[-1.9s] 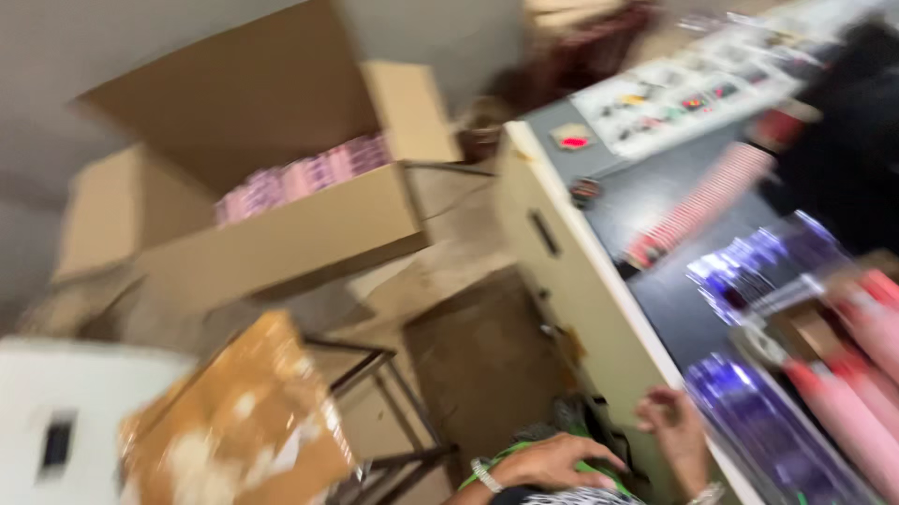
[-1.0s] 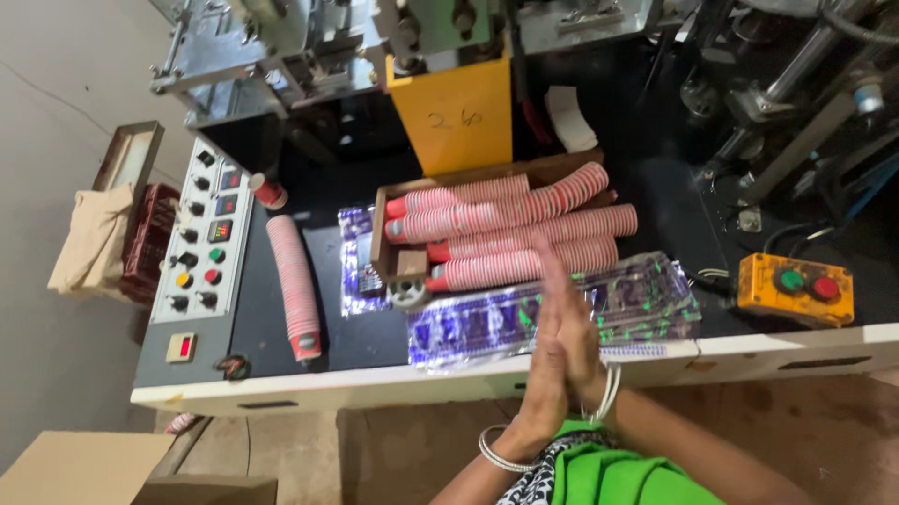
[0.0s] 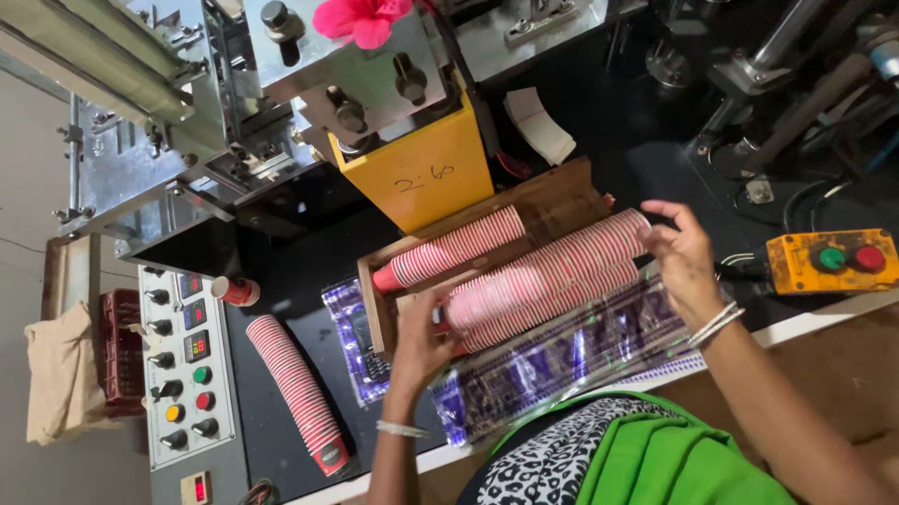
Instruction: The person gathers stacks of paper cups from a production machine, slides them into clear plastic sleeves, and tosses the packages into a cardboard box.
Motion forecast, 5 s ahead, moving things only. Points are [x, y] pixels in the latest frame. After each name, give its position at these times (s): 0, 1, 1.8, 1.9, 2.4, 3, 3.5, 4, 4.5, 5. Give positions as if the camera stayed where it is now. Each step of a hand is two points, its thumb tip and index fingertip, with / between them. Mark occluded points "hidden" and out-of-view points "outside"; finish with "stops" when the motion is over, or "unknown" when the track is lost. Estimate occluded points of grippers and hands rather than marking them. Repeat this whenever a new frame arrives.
red paper cup stack: [449, 248] [474, 236] [468, 235] [462, 235] [462, 243] stops
clear plastic sleeve with purple print: hidden hidden hidden hidden hidden hidden hidden [567, 341] [570, 347] [605, 349]
long red paper cup stack: [545, 271] [555, 259] [555, 259] [555, 259] [560, 256] [547, 296] stops
red paper cup: hidden hidden hidden [562, 195] [607, 210] [670, 231] hidden hidden hidden hidden
left hand: [465, 334]/[447, 295] [555, 271]/[543, 239] [530, 236]/[548, 199] [527, 238]/[538, 200] [485, 323]/[483, 268] [554, 448]/[551, 441] [541, 401]/[533, 386] [527, 395]/[544, 359] [526, 395]/[545, 358] [603, 345]/[594, 340]
right hand: [638, 231]/[644, 206] [543, 202]/[550, 167] [547, 218]/[555, 214] [562, 199]/[567, 188] [598, 254]/[605, 238] [676, 249]/[683, 247] [613, 244]/[620, 244] [668, 299]/[683, 278] [653, 337]/[653, 333] [627, 369]/[644, 320]

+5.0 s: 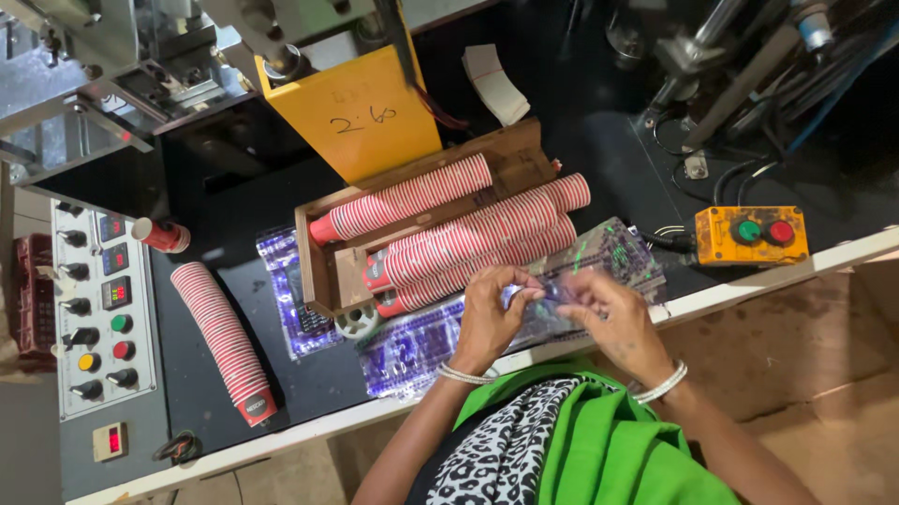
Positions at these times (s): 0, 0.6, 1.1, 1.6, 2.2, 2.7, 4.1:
red paper cup stack: [402, 199] [402, 199] [402, 199] [402, 199] [419, 196] [495, 322] [457, 335]
clear plastic sleeve with purple print: [541, 297] [522, 308] [518, 304] [508, 301] [384, 269] [408, 281] [457, 336]
left hand: [539, 293]/[531, 289] [527, 317]/[515, 314] [508, 310]/[508, 296] [473, 291]/[471, 293] [358, 221]/[353, 225] [412, 227]/[407, 228] [480, 424]/[481, 420]
right hand: [560, 316]/[579, 268] [533, 308]/[560, 316] [530, 318]/[529, 302] [553, 247]/[551, 240] [486, 202]/[474, 140] [472, 254]/[447, 229] [557, 409]/[546, 390]

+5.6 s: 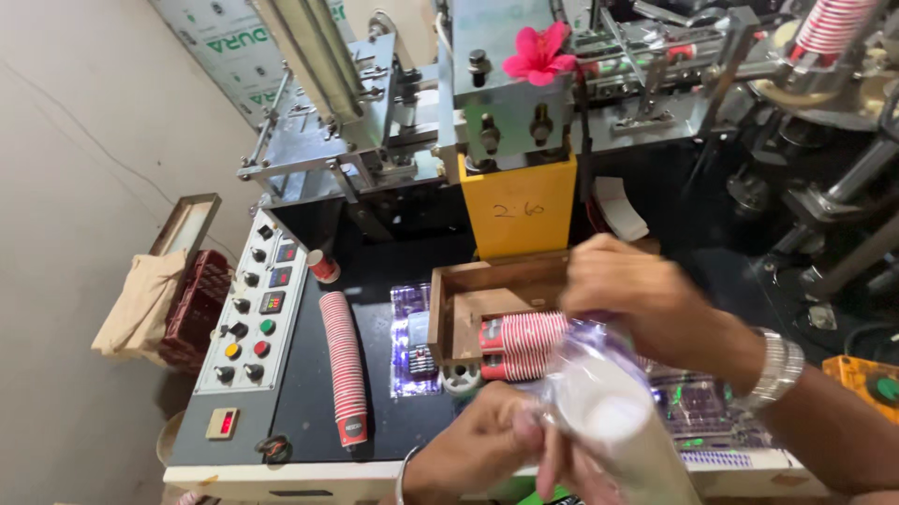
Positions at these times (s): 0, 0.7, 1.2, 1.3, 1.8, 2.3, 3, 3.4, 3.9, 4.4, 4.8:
red paper cup stack: [618, 428] [497, 353] [503, 411] [503, 407] [508, 394] [504, 453] outside hidden hidden hidden hidden
clear plastic sleeve with purple print: [604, 400] [500, 347] [506, 401] [506, 398] [508, 391] [510, 456] outside hidden hidden hidden hidden
long red paper cup stack: [548, 331] [548, 331] [548, 331] [548, 331] [548, 331] [548, 331] [548, 331] [548, 331] [611, 237] [576, 223] [530, 253]
left hand: [529, 428]/[541, 481] [444, 340]/[478, 336] [507, 360]/[508, 354] [503, 362]/[500, 352] [482, 362]/[468, 350] [483, 432]/[475, 426] outside [404, 381]/[376, 358] [490, 293]/[475, 261] [525, 281]/[522, 252] [548, 284]/[574, 257]
right hand: [566, 321]/[562, 308] [544, 301]/[538, 295] [525, 347]/[518, 331] [524, 354]/[523, 344] [488, 449]/[485, 361] [541, 453]/[561, 448] [562, 328]/[556, 324] [588, 332]/[608, 301] [669, 290]/[673, 274] [606, 271]/[632, 242] [581, 281]/[576, 246]

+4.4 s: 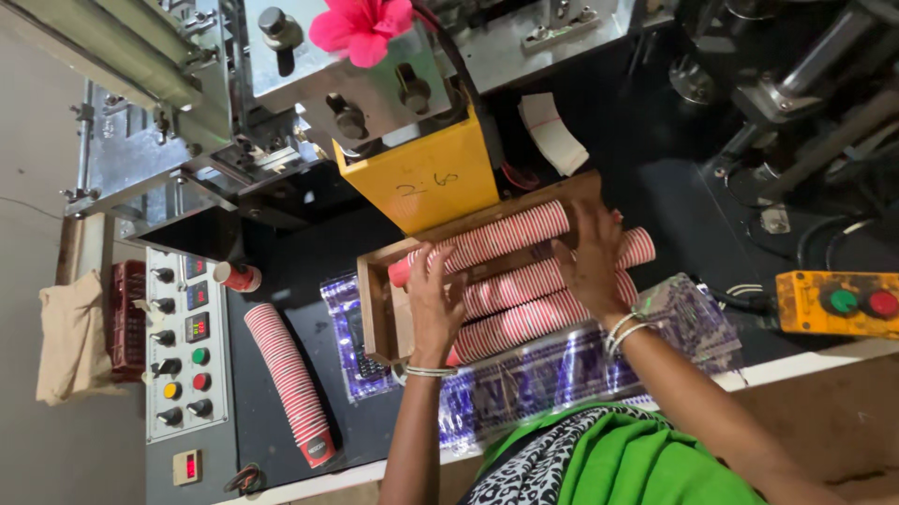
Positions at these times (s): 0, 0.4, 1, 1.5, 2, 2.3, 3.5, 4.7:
long red paper cup stack: [485, 243] [455, 254] [439, 263] stops
short red paper cup stack: hidden [532, 226] [538, 319] [532, 351] [542, 331] [538, 313] [505, 242] [505, 242]
single red paper cup: hidden hidden [507, 287] [462, 328] [358, 317] [368, 339] [438, 358] [197, 297]
left hand: [461, 277]/[449, 247] [493, 263]/[515, 228] [521, 313]/[510, 285] [504, 334]/[489, 302] [392, 322]/[386, 328] [383, 332]/[388, 329] [473, 334]/[483, 342] [219, 291]/[193, 284]
right hand: [553, 239]/[577, 200] [530, 250]/[516, 212] [555, 325]/[528, 280] [539, 340]/[522, 306] [540, 365]/[533, 315] [533, 346]/[530, 295] [506, 341]/[492, 319] [552, 350]/[569, 305]

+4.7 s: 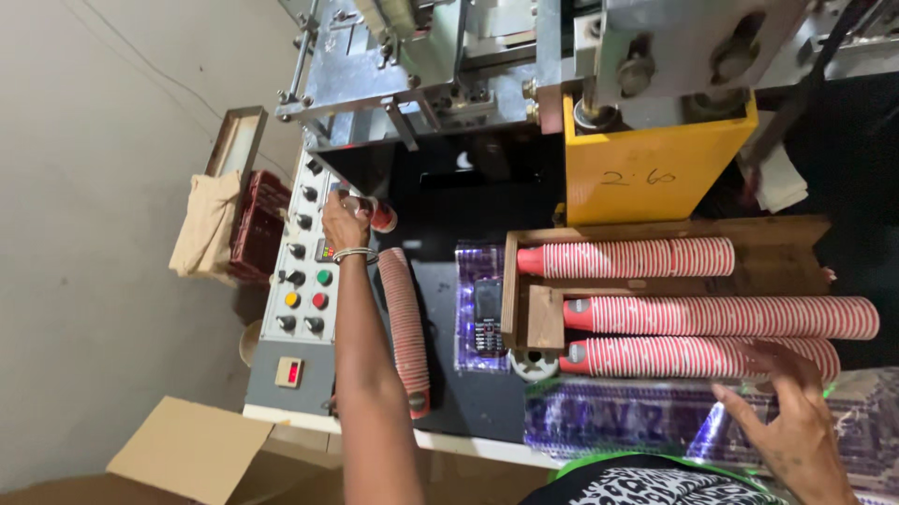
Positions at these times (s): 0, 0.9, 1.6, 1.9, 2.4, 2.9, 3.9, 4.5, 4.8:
long red paper cup stack: [627, 258] [674, 247] [649, 259] stops
single red paper cup: [360, 209] [443, 218] stops
stack of red Nescafe cups: hidden hidden hidden outside outside outside [773, 480] [796, 493] [787, 481]
left hand: [363, 208]/[343, 194] [548, 270]/[548, 248] [665, 366]/[672, 350] [647, 377]/[656, 368] [615, 350]/[623, 346] [712, 294]/[747, 274] outside/[782, 431] outside/[804, 446] outside/[802, 447]
right hand: [719, 394]/[756, 353] [731, 277]/[784, 238] [729, 310]/[759, 263] outside outside outside [888, 464]/[853, 364] outside [886, 465]/[881, 344]

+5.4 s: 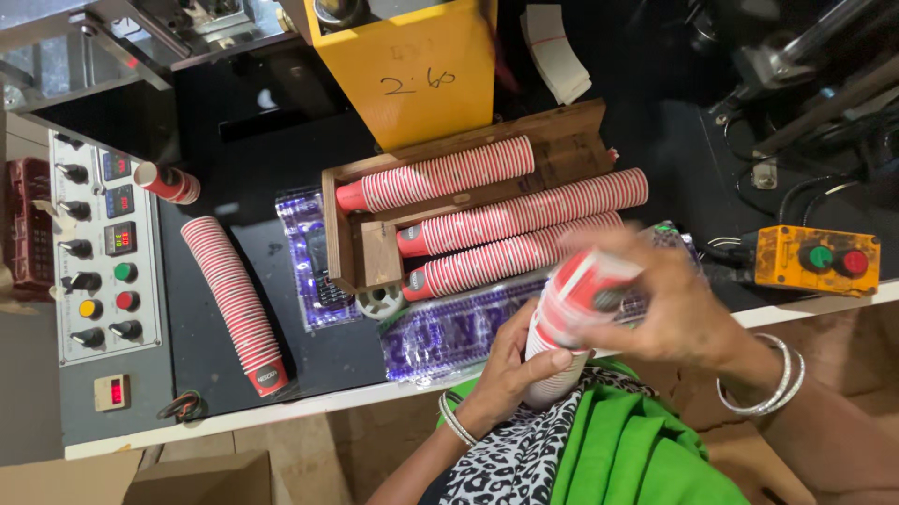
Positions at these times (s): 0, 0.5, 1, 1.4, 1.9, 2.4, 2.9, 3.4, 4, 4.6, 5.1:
stack of red Nescafe cups: [556, 358] [555, 344] [550, 348] [550, 352] [545, 355] [508, 347] [501, 329] [517, 312] [511, 306] [511, 289] [550, 249]
short stack of red Nescafe cups: [586, 295] [629, 243] [604, 265] [622, 266] [612, 263] [538, 201] [511, 232] stops
left hand: [565, 358]/[573, 306] [575, 370]/[571, 320] [574, 373]/[568, 326] [574, 383]/[566, 326] [569, 386]/[556, 341] [526, 356]/[513, 321] [531, 351]/[506, 287] [528, 340]/[489, 290] [522, 332]/[468, 271] [516, 326]/[454, 261] [541, 308]/[499, 249]
right hand: [582, 327]/[586, 232] [577, 324]/[613, 219] [559, 347]/[566, 283] [567, 350]/[611, 257] [569, 357]/[608, 250] [567, 245]/[528, 201] [571, 265]/[576, 195] [542, 322]/[548, 236] [513, 326]/[549, 225] [501, 321]/[587, 198] [534, 282]/[570, 200]

